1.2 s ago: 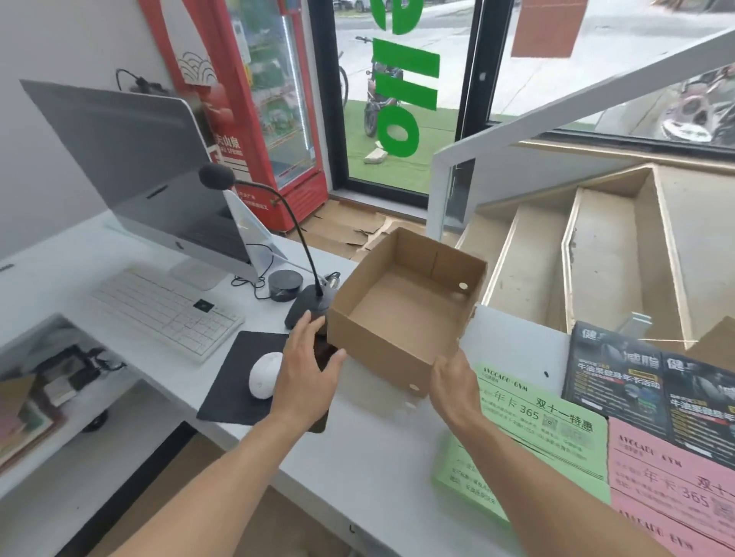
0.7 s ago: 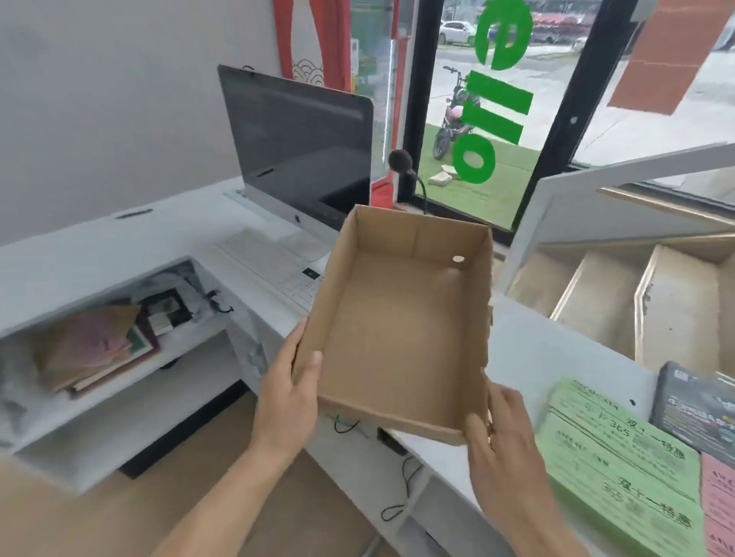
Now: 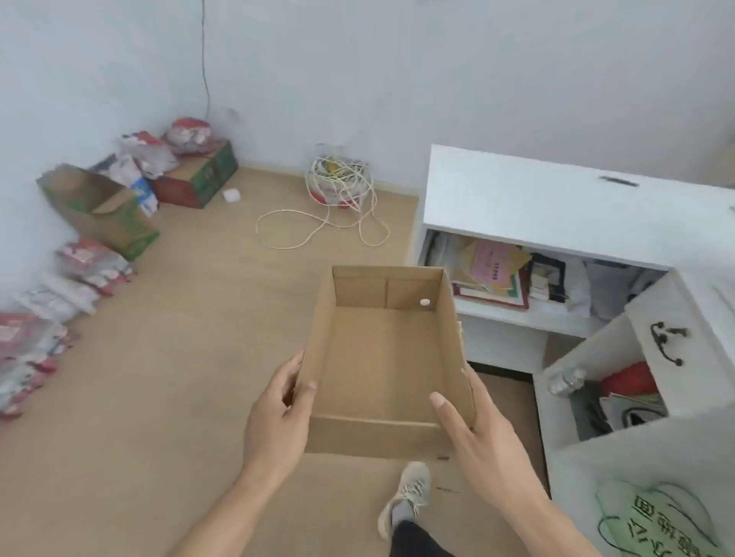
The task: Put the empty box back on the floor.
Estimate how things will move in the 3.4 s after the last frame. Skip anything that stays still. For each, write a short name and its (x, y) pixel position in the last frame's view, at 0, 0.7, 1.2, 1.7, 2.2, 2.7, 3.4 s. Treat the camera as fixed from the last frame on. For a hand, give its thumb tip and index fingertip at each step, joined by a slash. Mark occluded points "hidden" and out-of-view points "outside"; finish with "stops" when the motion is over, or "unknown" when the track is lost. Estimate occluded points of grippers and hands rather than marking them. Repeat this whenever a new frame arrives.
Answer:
open brown cardboard box: (386, 358) (255, 173) (220, 116) (199, 86) (152, 114) (168, 175) (163, 198)
left hand: (314, 382)/(312, 350) (214, 199)/(206, 189) (199, 121)/(186, 133) (200, 84)/(179, 104) (157, 112)/(140, 131) (175, 175)/(156, 191) (172, 204)/(163, 216)
right hand: (440, 393)/(466, 356) (285, 163)/(285, 151) (238, 109)/(237, 101) (209, 79)/(207, 81) (165, 108)/(164, 112) (186, 169)/(186, 174) (188, 198)/(192, 197)

